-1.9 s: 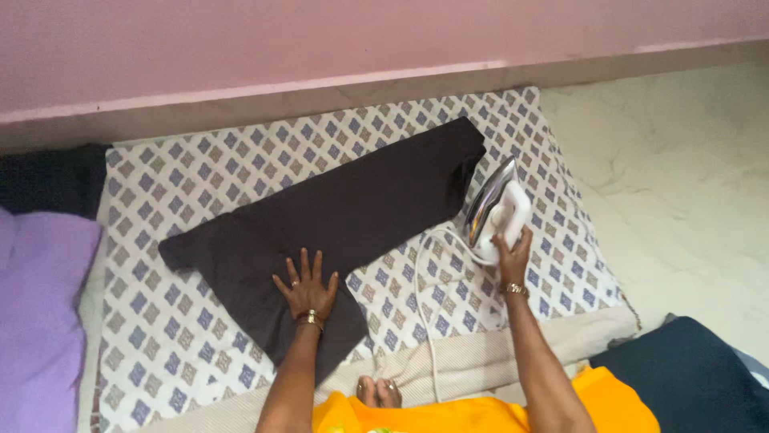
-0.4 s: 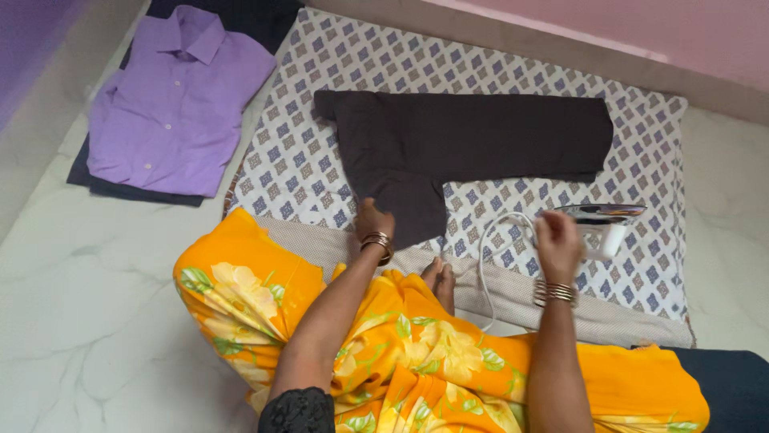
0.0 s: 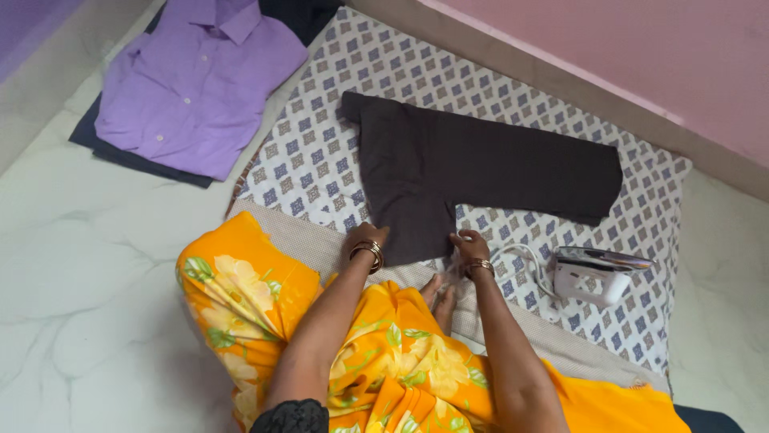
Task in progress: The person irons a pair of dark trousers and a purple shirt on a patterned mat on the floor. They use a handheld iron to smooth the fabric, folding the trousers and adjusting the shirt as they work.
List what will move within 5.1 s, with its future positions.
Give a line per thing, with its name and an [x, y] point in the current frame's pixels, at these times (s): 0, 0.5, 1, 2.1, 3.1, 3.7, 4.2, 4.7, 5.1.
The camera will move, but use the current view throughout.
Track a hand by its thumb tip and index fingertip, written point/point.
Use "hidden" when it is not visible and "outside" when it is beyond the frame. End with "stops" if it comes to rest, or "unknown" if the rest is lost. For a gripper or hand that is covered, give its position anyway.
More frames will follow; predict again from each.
dark brown garment: [469, 168] [466, 156] [480, 157] [468, 158] [453, 170] stops
white electric iron: [597, 274] [597, 274] [597, 274] [597, 274] [570, 252] [374, 188] [378, 171] [404, 152] [420, 175]
left hand: [386, 231]/[376, 235] [389, 236]/[375, 230] [388, 130]/[384, 127] [354, 177]/[329, 170] [342, 169]/[334, 155] [344, 194]/[337, 175] [339, 190]/[332, 172] [346, 188]/[340, 170] [346, 184]/[340, 166]
right hand: [450, 236]/[459, 232] [441, 233]/[455, 232] [480, 168]/[478, 170] [441, 218]/[447, 200] [569, 244]/[575, 241] [373, 171]/[378, 172] [379, 151]/[391, 150] [406, 136]/[421, 134] [419, 167]/[432, 155]

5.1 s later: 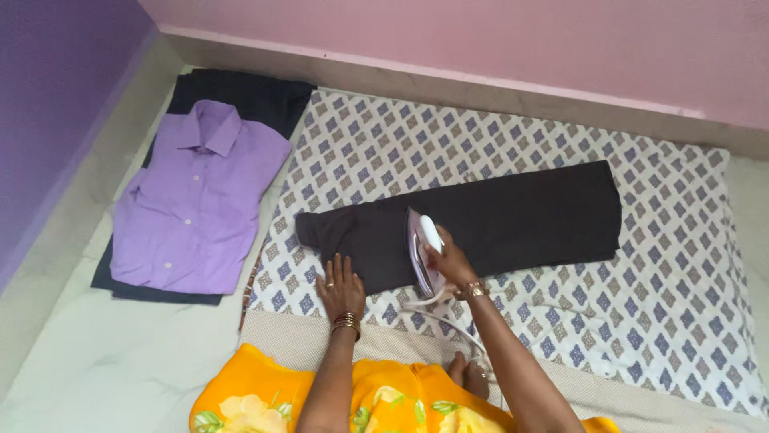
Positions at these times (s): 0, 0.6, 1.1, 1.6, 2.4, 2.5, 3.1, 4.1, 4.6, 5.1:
white electric iron: [425, 250] [378, 251] [382, 247] [440, 213] [506, 217] [510, 226] [532, 227] [595, 206] [594, 237] [589, 284]
left hand: [352, 274]/[343, 256] [376, 285]/[375, 276] [374, 286]/[373, 276] [372, 290]/[372, 279] [373, 292]/[374, 281] [373, 292]/[374, 282] [368, 295]/[369, 285] [362, 295]/[365, 284] stops
right hand: [422, 244]/[434, 224] [391, 255]/[380, 232] [389, 256]/[387, 230] [445, 216]/[458, 194] [509, 218]/[526, 199] [513, 229]/[530, 209] [536, 228]/[554, 208] [601, 203]/[628, 191] [600, 235]/[626, 221] [596, 287]/[616, 266]

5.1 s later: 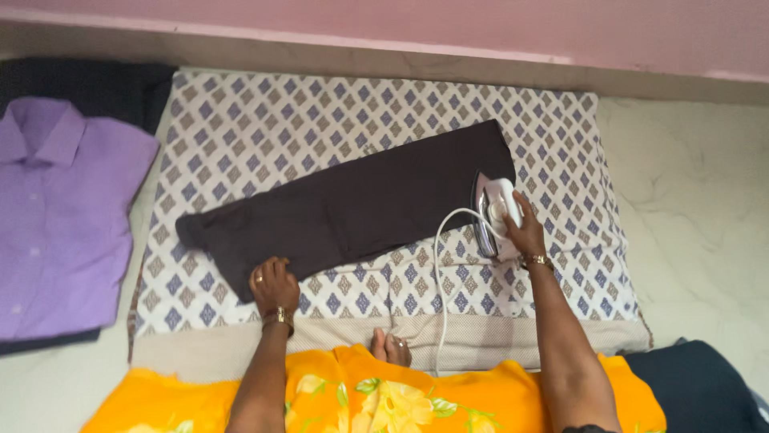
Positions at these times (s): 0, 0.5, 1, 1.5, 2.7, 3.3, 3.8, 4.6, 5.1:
white electric iron: [496, 214] [477, 226] [452, 234] [406, 245] [318, 249] [278, 250] [276, 247] [415, 188] [463, 154]
left hand: [286, 272]/[283, 260] [294, 275]/[288, 254] [344, 292]/[348, 274] [294, 283]/[279, 263] [291, 286]/[278, 267] [292, 290]/[276, 272] [293, 286]/[277, 268] [298, 274]/[283, 257] [292, 277]/[277, 258]
right hand: [502, 216]/[515, 194] [482, 225]/[489, 200] [458, 231]/[463, 206] [421, 249]/[418, 222] [329, 250]/[322, 223] [288, 247]/[277, 224] [285, 244]/[274, 218] [423, 189]/[431, 164] [468, 154]/[482, 134]

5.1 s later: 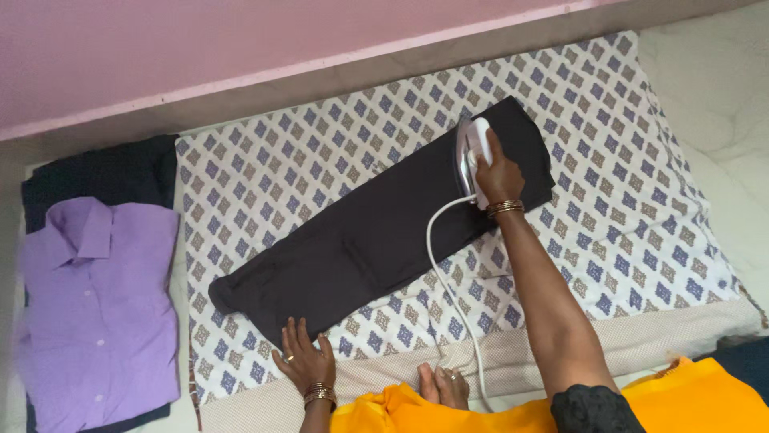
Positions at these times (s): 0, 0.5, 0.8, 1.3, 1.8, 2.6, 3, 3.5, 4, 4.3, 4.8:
white electric iron: [475, 159] [510, 165] [523, 188] [526, 196] [526, 196] [528, 200] [452, 230] [335, 283] [305, 285] [314, 287] [393, 231]
left hand: [319, 335]/[300, 320] [318, 330]/[299, 316] [320, 329]/[298, 305] [383, 384]/[374, 379] [380, 388]/[371, 380] [329, 316]/[328, 308] [266, 312]/[264, 321] [271, 298]/[273, 301] [270, 287]/[285, 295] [291, 289]/[275, 295] [307, 280]/[280, 271]
right hand: [479, 157]/[492, 130] [515, 165]/[531, 139] [519, 234]/[522, 218] [488, 363]/[495, 360] [518, 345]/[519, 342] [524, 205]/[543, 190] [473, 234]/[473, 211] [352, 288]/[350, 261] [323, 287]/[317, 262] [330, 289]/[325, 261] [398, 233]/[409, 211]

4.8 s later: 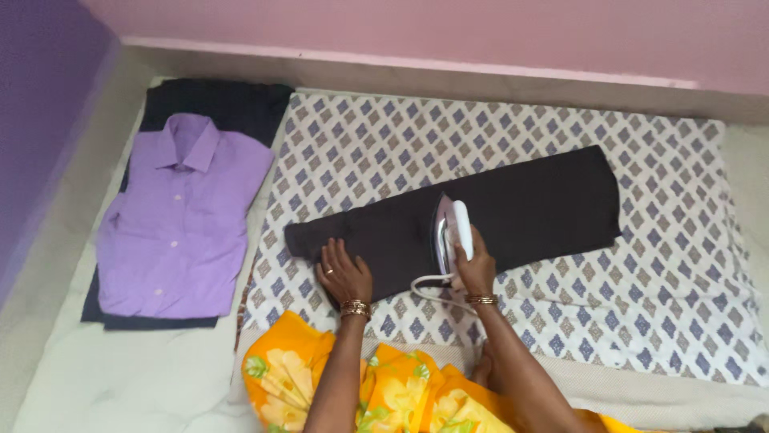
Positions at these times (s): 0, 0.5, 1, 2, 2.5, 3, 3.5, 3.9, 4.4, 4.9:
dark brown garment: [475, 216] [475, 216] [475, 216] [475, 216] [475, 216] [435, 231] [439, 228] [457, 230] [514, 222] [537, 210]
white electric iron: [453, 236] [518, 209] [591, 175] [602, 254] [632, 298] [626, 302] [643, 305] [650, 325] stops
left hand: [358, 257]/[339, 240] [388, 262]/[378, 239] [382, 258]/[373, 235] [379, 271]/[368, 248] [360, 266]/[349, 248] [333, 265]/[305, 270] [342, 262]/[319, 271] [351, 260]/[332, 263] [412, 215]/[385, 202] [435, 224]/[424, 217]
right hand: [456, 240]/[471, 223] [513, 217]/[533, 204] [584, 181]/[607, 173] [590, 274]/[604, 263] [602, 313]/[615, 303] [604, 303]/[617, 297] [609, 311]/[656, 314] [526, 305]/[526, 303] [457, 302]/[456, 299] [467, 290]/[462, 294]

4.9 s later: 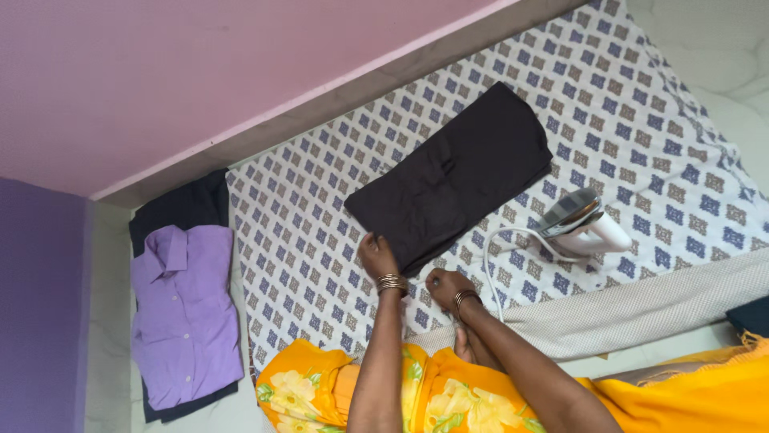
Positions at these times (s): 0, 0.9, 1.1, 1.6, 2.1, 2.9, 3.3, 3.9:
dark brown garment: [451, 180] [402, 244] [398, 244] [423, 217] [431, 226] [404, 245] [390, 247] [390, 247]
white electric iron: [583, 226] [583, 226] [583, 226] [583, 226] [583, 226] [583, 226] [573, 239] [494, 270]
left hand: [379, 234]/[369, 232] [338, 299]/[332, 284] [335, 304]/[326, 289] [455, 242]/[439, 218] [415, 257]/[391, 255] [374, 276]/[351, 268] [393, 281]/[375, 263] [497, 306]/[485, 271]
right hand: [427, 282]/[428, 286] [366, 267]/[373, 238] [360, 280]/[363, 253] [461, 197]/[464, 180] [481, 205]/[489, 184] [552, 254]/[548, 248] [591, 276]/[590, 250] [509, 252]/[506, 250]

